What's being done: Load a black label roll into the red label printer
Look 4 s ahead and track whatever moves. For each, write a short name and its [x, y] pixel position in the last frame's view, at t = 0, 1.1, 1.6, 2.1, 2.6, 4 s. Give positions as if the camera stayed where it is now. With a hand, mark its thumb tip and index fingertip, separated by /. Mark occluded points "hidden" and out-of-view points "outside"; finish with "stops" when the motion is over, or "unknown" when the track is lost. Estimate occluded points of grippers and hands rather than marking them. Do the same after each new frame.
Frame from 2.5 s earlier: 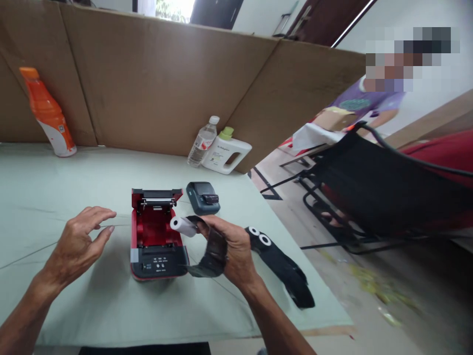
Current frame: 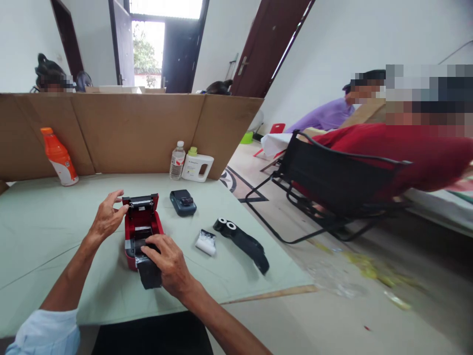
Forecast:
black label roll with loose tail: [144, 236] [146, 259] stops
left hand: [126, 205]/[125, 191] [134, 260]/[136, 232] [133, 259]/[135, 232] [133, 258]/[135, 234] [133, 260]/[132, 231] [135, 257]/[122, 232]
right hand: [149, 253]/[139, 250] [156, 255]/[159, 227] [158, 258]/[158, 227] [157, 258]/[158, 228] [152, 260]/[165, 225] [145, 258]/[156, 227]

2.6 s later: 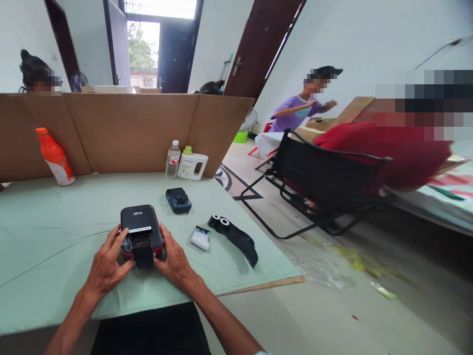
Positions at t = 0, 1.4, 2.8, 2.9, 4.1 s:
left hand: [129, 257]/[128, 229] [131, 254]/[118, 230] stops
right hand: [148, 257]/[161, 223] [142, 256]/[152, 225] stops

